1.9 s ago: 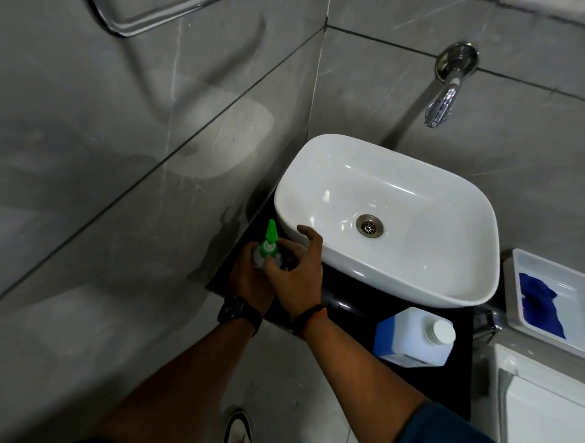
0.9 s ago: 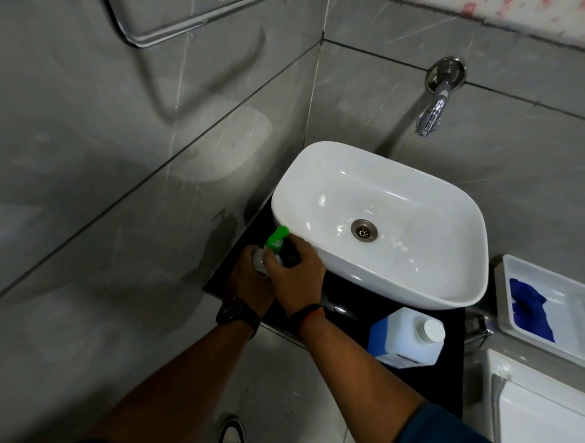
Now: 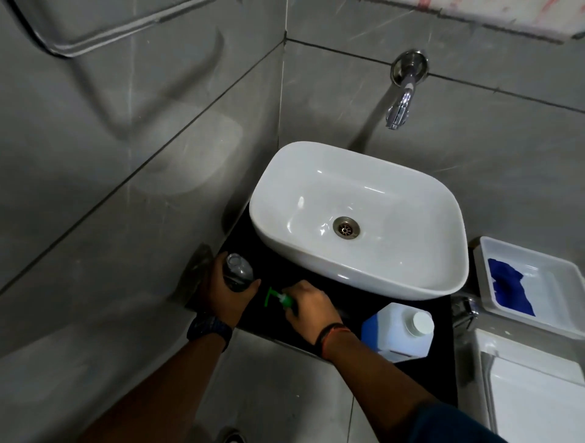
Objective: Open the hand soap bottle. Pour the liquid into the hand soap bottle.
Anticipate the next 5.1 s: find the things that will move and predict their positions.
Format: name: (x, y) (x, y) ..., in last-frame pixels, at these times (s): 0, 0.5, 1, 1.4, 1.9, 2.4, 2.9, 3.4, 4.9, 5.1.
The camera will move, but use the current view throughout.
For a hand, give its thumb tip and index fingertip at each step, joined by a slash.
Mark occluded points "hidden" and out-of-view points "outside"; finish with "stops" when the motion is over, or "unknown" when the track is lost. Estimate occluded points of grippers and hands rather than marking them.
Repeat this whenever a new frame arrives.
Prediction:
clear hand soap bottle with green label: (238, 272) (237, 275) (248, 281) (258, 287) (258, 287) (258, 287) (258, 287) (258, 287) (249, 268) (268, 258)
large refill bottle of blue liquid: (397, 333) (397, 333) (397, 333) (397, 333) (405, 338) (405, 336) (403, 335) (405, 334) (383, 280) (389, 266)
small white screw cap: (421, 322) (421, 322) (421, 322) (421, 322) (421, 322) (421, 321) (420, 296) (353, 325) (352, 338) (352, 338)
left hand: (260, 283)/(232, 261) (263, 290)/(222, 257) (311, 236)/(274, 210) (435, 343)/(424, 285) (433, 347)/(418, 294) (435, 339)/(421, 308) (429, 306)/(409, 289) (357, 336)/(353, 321) (269, 269)/(234, 253) (288, 263)/(251, 237)
right hand: (289, 306)/(283, 292) (290, 304)/(285, 283) (388, 234)/(396, 221) (411, 358)/(431, 318) (391, 357)/(413, 313) (390, 358)/(413, 311) (389, 356)/(411, 311) (394, 355)/(417, 315) (371, 294)/(396, 251) (378, 283)/(400, 241)

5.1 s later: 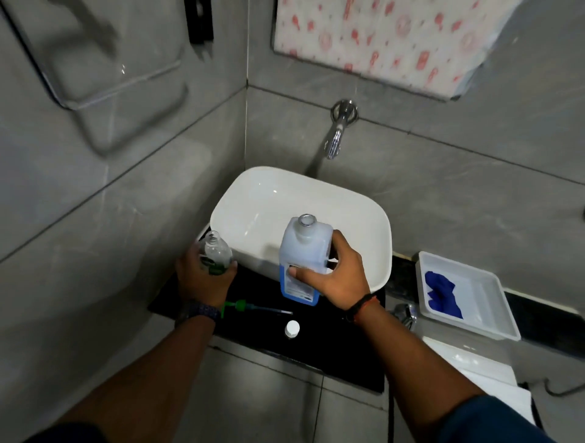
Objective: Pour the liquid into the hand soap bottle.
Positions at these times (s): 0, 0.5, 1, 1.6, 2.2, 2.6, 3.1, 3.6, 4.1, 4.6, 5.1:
clear hand soap bottle with green label: (215, 254) (284, 264) (300, 286) (300, 290) (301, 288) (303, 287) (303, 283) stops
large refill bottle of blue liquid: (304, 259) (344, 272) (364, 300) (372, 301) (378, 295) (382, 294) (382, 291) stops
left hand: (238, 264)/(207, 243) (299, 283)/(270, 243) (314, 297)/(287, 260) (315, 303)/(289, 264) (317, 303)/(292, 261) (319, 302)/(294, 261) (319, 298)/(294, 260) (319, 297)/(294, 258) (320, 298)/(296, 261) (321, 297)/(295, 258) (322, 295)/(295, 256)
right hand: (293, 270)/(313, 241) (326, 281)/(348, 250) (343, 309)/(358, 269) (350, 313)/(364, 270) (356, 306)/(365, 262) (358, 304)/(366, 259) (357, 302)/(365, 256) stops

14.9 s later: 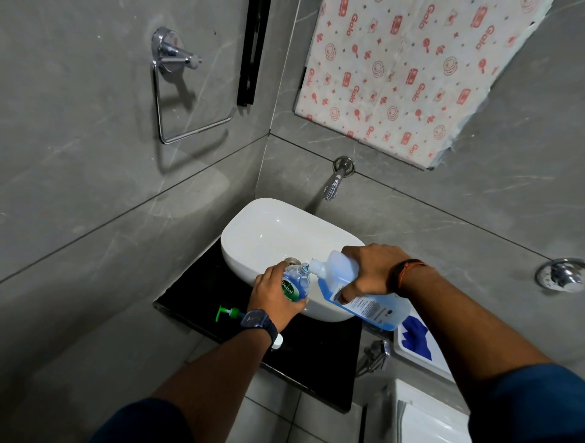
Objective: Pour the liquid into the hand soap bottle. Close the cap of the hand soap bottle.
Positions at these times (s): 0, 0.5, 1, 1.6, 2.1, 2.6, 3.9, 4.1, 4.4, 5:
clear hand soap bottle with green label: (294, 283) (295, 282) (297, 282) (288, 278) (227, 275) (203, 284) (202, 290) (196, 285) (215, 271) (256, 254)
green pump cap with tube: (231, 313) (231, 313) (231, 313) (231, 313) (231, 313) (231, 313) (221, 309) (232, 280) (268, 206) (274, 207)
large refill bottle of blue liquid: (358, 290) (359, 289) (359, 290) (337, 289) (310, 306) (313, 331) (314, 326) stops
left hand: (307, 301)/(289, 263) (308, 301)/(290, 262) (309, 302)/(293, 262) (300, 297)/(282, 261) (242, 290)/(221, 265) (221, 297)/(203, 276) (218, 301)/(198, 278) (215, 296)/(194, 274) (233, 285)/(211, 259) (269, 271)/(250, 237)
right hand: (336, 299)/(344, 268) (337, 297)/(344, 266) (338, 297)/(346, 266) (322, 296)/(332, 263) (302, 322)/(319, 293) (306, 345)/(322, 315) (229, 310)/(228, 302) (233, 280)/(236, 273) (261, 211)/(271, 206) (265, 213)/(277, 205)

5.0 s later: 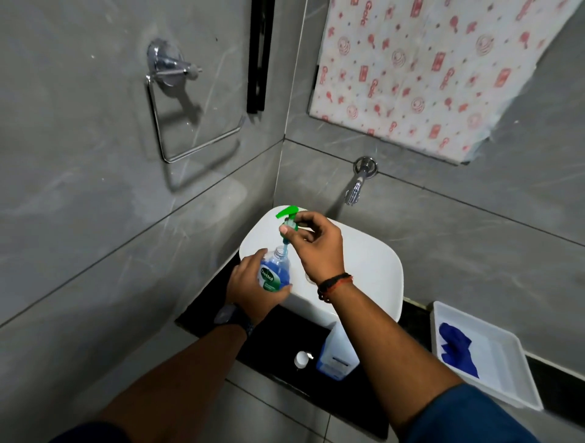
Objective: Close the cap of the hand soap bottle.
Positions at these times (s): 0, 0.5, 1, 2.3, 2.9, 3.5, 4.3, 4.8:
clear hand soap bottle with green label: (273, 271) (289, 260) (294, 256) (286, 257) (289, 258) (290, 260) (275, 260) (231, 286)
green pump cap with tube: (289, 222) (300, 227) (307, 225) (295, 227) (302, 225) (303, 229) (280, 233) (233, 268)
left hand: (289, 289)/(266, 253) (306, 276)/(283, 239) (311, 274)/(286, 232) (301, 273)/(276, 233) (305, 275)/(281, 234) (309, 274)/(282, 235) (291, 276)/(264, 242) (250, 300)/(229, 273)
right hand: (280, 228)/(292, 219) (292, 239)/(305, 225) (305, 234)/(303, 220) (291, 238)/(316, 218) (290, 239)/(316, 209) (294, 222)/(309, 217) (298, 225)/(293, 213) (265, 301)/(263, 292)

